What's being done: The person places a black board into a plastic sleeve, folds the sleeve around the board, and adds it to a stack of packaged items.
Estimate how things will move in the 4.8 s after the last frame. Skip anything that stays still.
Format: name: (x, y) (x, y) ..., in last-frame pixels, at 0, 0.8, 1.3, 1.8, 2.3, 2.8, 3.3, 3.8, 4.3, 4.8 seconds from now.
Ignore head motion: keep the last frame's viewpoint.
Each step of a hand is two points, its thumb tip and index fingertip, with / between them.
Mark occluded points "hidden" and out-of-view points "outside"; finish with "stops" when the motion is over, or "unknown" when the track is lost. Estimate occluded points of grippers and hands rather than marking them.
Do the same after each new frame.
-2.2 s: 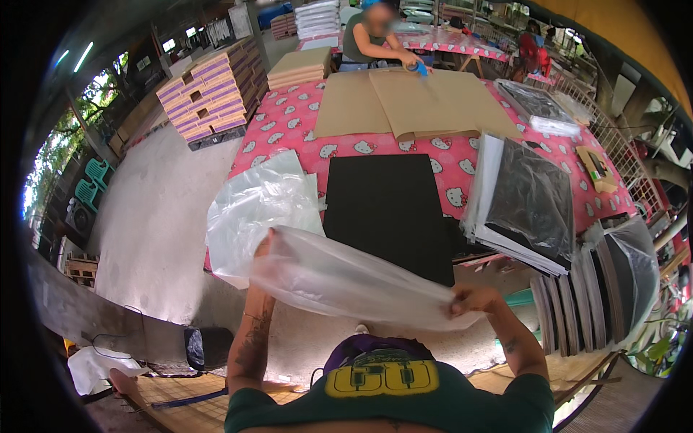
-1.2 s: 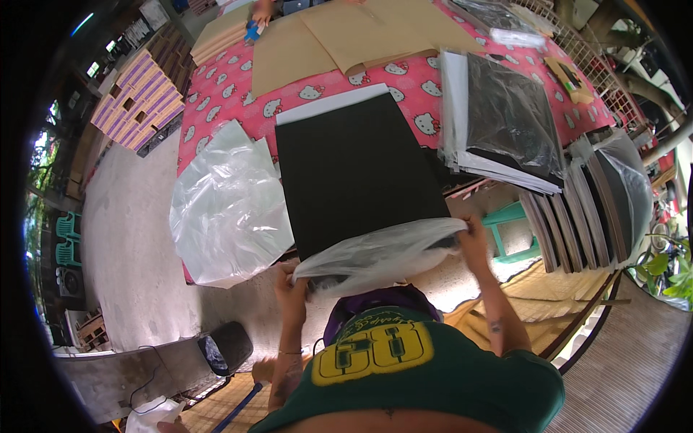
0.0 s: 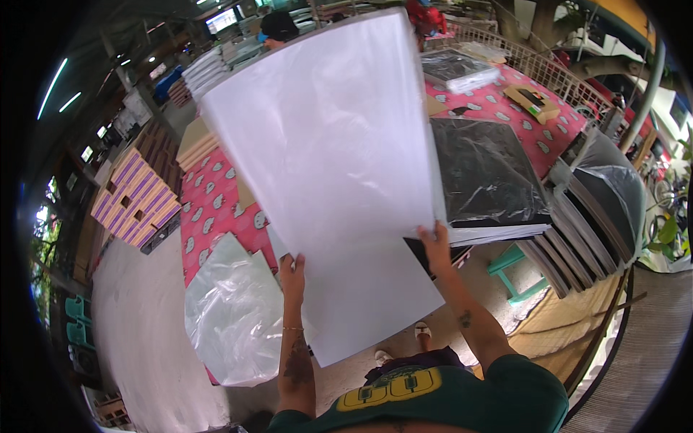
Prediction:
black and white board: (336, 141) (465, 174) stops
clear plastic sleeve: (336, 135) (465, 174) stops
clear plastic sleeve: hidden hidden (234, 338) (270, 329) (306, 347) (313, 357) (327, 367) (356, 357) (370, 359) (339, 312)
left hand: (290, 265)/(289, 266) (352, 278)/(354, 277) (254, 337)/(251, 341) (245, 309)/(245, 320) (368, 348)/(366, 338) (340, 336)/(335, 335) (359, 341)/(353, 346) (326, 357)/(319, 353) (345, 364)/(344, 345) (280, 339)/(260, 335)
right hand: (413, 231)/(418, 226) (529, 215)/(540, 211) (302, 327)/(298, 325) (346, 273)/(344, 269) (369, 320)/(366, 303) (393, 316)/(391, 309) (385, 326)/(379, 327) (394, 325)/(385, 325) (408, 320)/(406, 319) (425, 275)/(426, 268)

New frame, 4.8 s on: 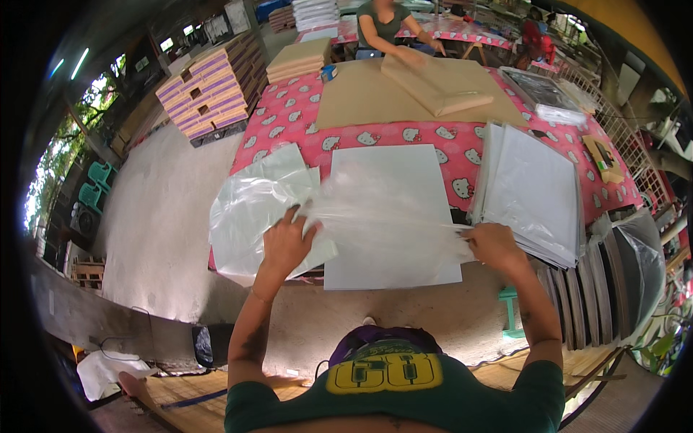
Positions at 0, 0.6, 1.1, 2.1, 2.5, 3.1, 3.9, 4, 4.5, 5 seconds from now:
black and white board: (390, 214) (390, 214) (390, 214) (390, 214) (390, 214) (388, 230) (371, 128) (386, 118) (388, 114) (518, 141)
clear plastic sleeve: (384, 233) (376, 286) (402, 258) (360, 260) (368, 267) (389, 298) (354, 98) (373, 103) (387, 105) (520, 138)
left hand: (318, 231)/(302, 220) (304, 263)/(315, 272) (330, 285)/(327, 293) (244, 233)/(263, 224) (285, 253)/(298, 249) (325, 299)/(325, 285) (268, 143)/(273, 136) (300, 156)/(304, 153) (327, 183)/(331, 183) (460, 163)/(459, 163)
right hand: (470, 240)/(472, 237) (461, 290)/(455, 284) (481, 222)/(460, 226) (452, 254)/(435, 248) (452, 269)/(444, 272) (453, 292)/(460, 273) (476, 125)/(471, 119) (478, 143)/(475, 138) (449, 183)/(445, 192) (575, 224)/(570, 223)

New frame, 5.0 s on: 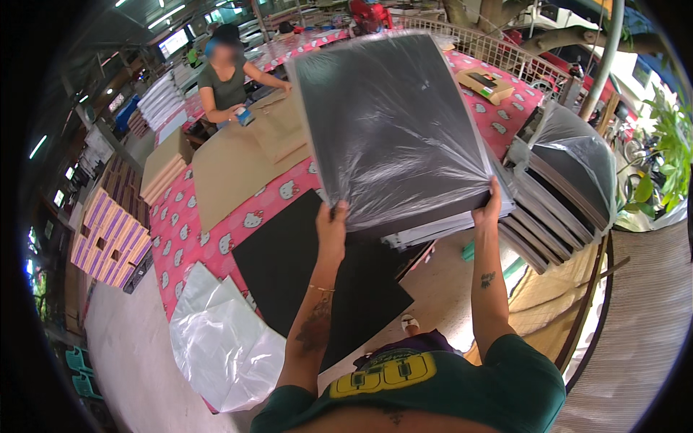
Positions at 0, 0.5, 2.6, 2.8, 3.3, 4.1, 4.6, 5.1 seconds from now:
black and white board: (392, 135) (427, 163) (415, 217) stops
clear plastic sleeve: (392, 132) (426, 158) (409, 190) stops
clear plastic sleeve: hidden hidden (291, 303) (284, 314) (379, 251) (477, 196) (438, 261) (368, 311)
clear plastic sleeve: hidden hidden hidden hidden hidden (359, 279) (199, 302) (190, 298)
clear plastic sleeve: hidden hidden (170, 366) (219, 392) (163, 375) (225, 381) stops
left hand: (343, 202)/(344, 200) (394, 216)/(397, 220) (210, 372)/(208, 368) (282, 333)/(282, 324) (128, 399)/(133, 398) (321, 292)/(319, 289) (224, 331)/(214, 323) (222, 295)/(218, 288)
right hand: (494, 176)/(489, 178) (513, 183)/(515, 188) (325, 265)/(314, 264) (288, 329)/(277, 313) (478, 210)/(475, 200) (591, 168)/(582, 157) (439, 257)/(434, 249) (346, 311)/(344, 300)

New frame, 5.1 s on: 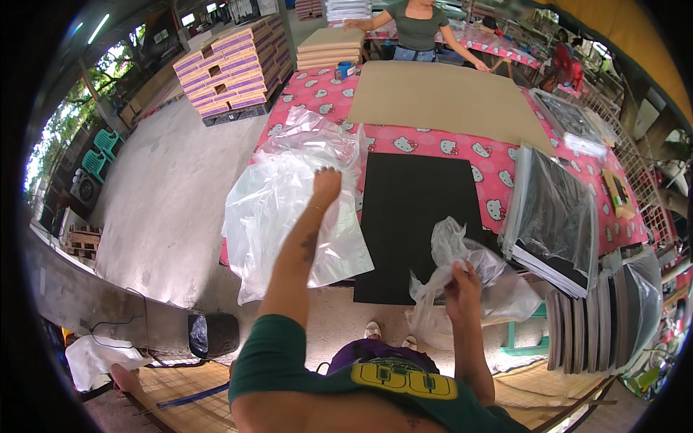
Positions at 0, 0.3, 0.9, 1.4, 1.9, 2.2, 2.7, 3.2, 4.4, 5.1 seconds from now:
black and white board: (417, 222) (417, 222) (417, 222) (417, 222) (417, 222) (417, 222) (417, 222) (417, 222) (417, 222) (442, 249)
clear plastic sleeve: (471, 281) (450, 297) (450, 322) (476, 333) (504, 383) (479, 301) (468, 299) (486, 367) (442, 334) (469, 317)
clear plastic sleeve: (309, 157) (298, 207) (296, 216) stops
left hand: (336, 178)/(336, 170) (276, 199)/(279, 192) (427, 296)/(422, 290) (436, 300)/(431, 281) (448, 305)/(463, 263) (391, 263)/(406, 251) (362, 268)/(354, 264) (368, 298)/(377, 302) (319, 277)/(324, 272) (356, 295)/(360, 275)
right hand: (457, 267)/(459, 259) (455, 294)/(453, 285) (456, 298)/(459, 284) (460, 298)/(452, 286) (470, 341)/(458, 330) (510, 275)/(511, 271) (507, 276)/(509, 265) (521, 294)/(500, 294) (489, 333)/(480, 327) (517, 308)/(518, 289)

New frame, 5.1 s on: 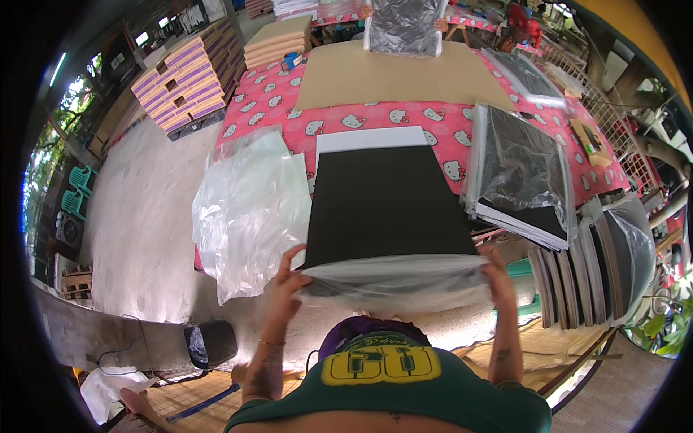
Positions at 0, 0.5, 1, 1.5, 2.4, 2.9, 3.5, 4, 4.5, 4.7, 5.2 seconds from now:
black and white board: (384, 216) (383, 101) (401, 93) (480, 94) (530, 169) (514, 172) stops
clear plastic sleeve: (392, 281) (384, 60) (401, 90) (481, 93) (530, 169) (514, 172) stops
clear plastic sleeve: (251, 214) (251, 214) (251, 214) (251, 214) (251, 214) (250, 219) (359, 193) (430, 242) (386, 245) (387, 257) (406, 215)
clear plastic sleeve: hidden hidden hidden hidden hidden hidden (251, 217) (223, 218) (247, 228) stops
left hand: (307, 278)/(308, 257) (271, 100)/(274, 92) (322, 170)/(325, 164) (381, 160)/(381, 163) (456, 205)/(456, 207) (249, 197)/(245, 200) (254, 167)/(254, 173) (230, 218)/(226, 213) (345, 229)/(348, 220) (294, 252)/(293, 235) (333, 226)/(338, 216)
right hand: (485, 264)/(482, 245) (505, 107)/(497, 99) (462, 190)/(462, 182) (517, 182)/(513, 181) (505, 207)/(516, 194) (378, 218)/(371, 214) (444, 209)/(437, 198) (462, 222)/(463, 216) (420, 242)/(418, 226) (469, 234)/(459, 219) (475, 211)/(473, 204)

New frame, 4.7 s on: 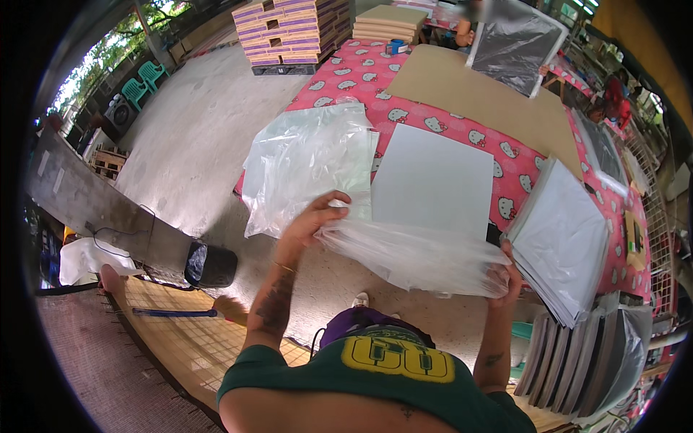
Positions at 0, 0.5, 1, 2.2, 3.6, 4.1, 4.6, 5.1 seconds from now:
black and white board: (431, 197) (431, 197) (431, 197) (431, 197) (450, 218) (469, 112) (476, 129) (571, 235)
clear plastic sleeve: (417, 258) (450, 230) (434, 218) (389, 278) (446, 213) (470, 104) (479, 125) (576, 233)
left hand: (343, 211)/(347, 197) (388, 204)/(396, 198) (365, 217)/(350, 196) (335, 221)/(347, 226) (310, 151)/(332, 138) (367, 123)/(372, 120) (406, 154)/(407, 149) (525, 217)/(521, 222)
right hand: (500, 266)/(498, 250) (513, 252)/(514, 245) (508, 249)/(515, 248) (468, 315)/(458, 311) (595, 272)/(593, 237) (532, 190)/(529, 183) (501, 214)/(510, 211) (587, 293)/(588, 295)

